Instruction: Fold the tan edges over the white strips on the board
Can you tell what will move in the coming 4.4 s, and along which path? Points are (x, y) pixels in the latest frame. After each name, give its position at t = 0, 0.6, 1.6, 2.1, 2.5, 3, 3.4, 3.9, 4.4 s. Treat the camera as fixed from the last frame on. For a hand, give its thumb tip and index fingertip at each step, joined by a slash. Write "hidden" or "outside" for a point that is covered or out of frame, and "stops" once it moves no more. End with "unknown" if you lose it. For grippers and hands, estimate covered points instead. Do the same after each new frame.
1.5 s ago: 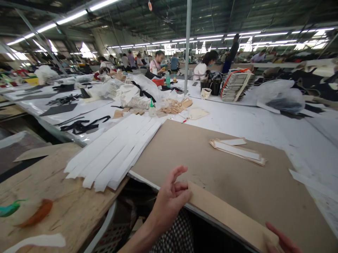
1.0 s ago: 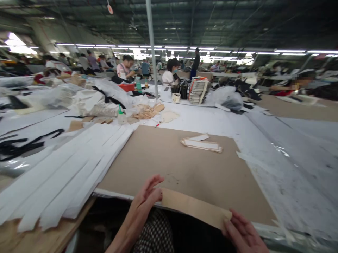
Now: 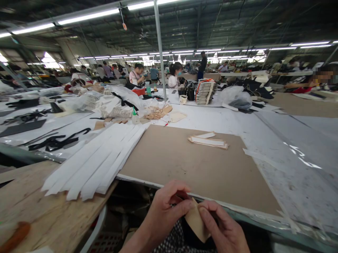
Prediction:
tan fabric strip with folded edges: (197, 221) (194, 219) (222, 179) (211, 148) (206, 137) stops
left hand: (193, 203)/(193, 196) (190, 199)/(191, 207) (211, 154)/(208, 158) unknown

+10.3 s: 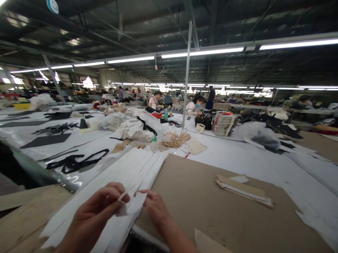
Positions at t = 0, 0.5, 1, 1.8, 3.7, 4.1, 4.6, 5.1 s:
white strip: (132, 203) outside outside outside outside outside outside outside
left hand: (107, 197)/(112, 197) outside outside outside/(214, 241) outside/(208, 243) outside/(208, 242) outside/(207, 239) outside/(207, 239)

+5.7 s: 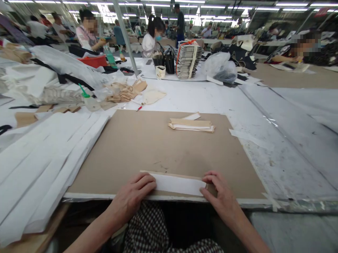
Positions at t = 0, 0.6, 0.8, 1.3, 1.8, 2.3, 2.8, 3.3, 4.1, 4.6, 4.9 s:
left hand: (147, 189)/(158, 188) (146, 188)/(157, 187) (147, 188)/(157, 187) (146, 189)/(157, 186) (150, 192)/(159, 186) (172, 210)/(168, 185) (154, 196)/(153, 181) (199, 197)/(201, 187) stops
right hand: (205, 187)/(204, 183) (206, 186)/(206, 185) (205, 187)/(200, 190) (216, 184)/(207, 187) (176, 212)/(180, 190) (182, 208)/(182, 190) (199, 204)/(206, 186) (206, 205)/(210, 187) (206, 201)/(208, 186) (209, 192)/(208, 180) (209, 193)/(207, 181)

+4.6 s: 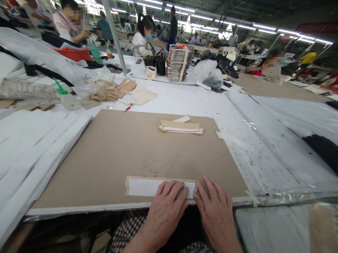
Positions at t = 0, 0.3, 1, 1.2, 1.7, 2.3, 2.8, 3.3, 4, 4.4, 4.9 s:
left hand: (187, 201)/(190, 191) (186, 201)/(190, 190) (187, 201)/(190, 190) (187, 201)/(189, 190) (189, 201)/(190, 190) (189, 206)/(193, 193) (190, 207)/(193, 193) (191, 209)/(191, 193) (190, 207)/(192, 193) (187, 194)/(191, 191) (188, 193)/(197, 186)
right hand: (198, 195)/(197, 183) (198, 196)/(196, 183) (199, 179)/(197, 176) (197, 181)/(196, 181) (199, 179)/(197, 185) (203, 199)/(199, 194) (203, 206)/(196, 196) (203, 205)/(191, 194) (205, 204)/(193, 196) (206, 204)/(192, 197) (208, 190)/(198, 182)

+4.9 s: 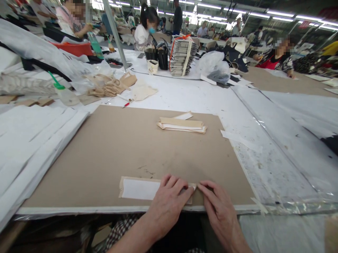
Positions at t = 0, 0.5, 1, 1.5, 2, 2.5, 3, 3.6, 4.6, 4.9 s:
right hand: (208, 197)/(198, 187) (206, 194)/(195, 186) (204, 193)/(195, 186) (203, 194)/(194, 184) (208, 192)/(201, 190) (206, 208)/(195, 197) (202, 205)/(193, 193) (202, 205)/(192, 193) (203, 201)/(194, 190) (203, 198)/(195, 187)

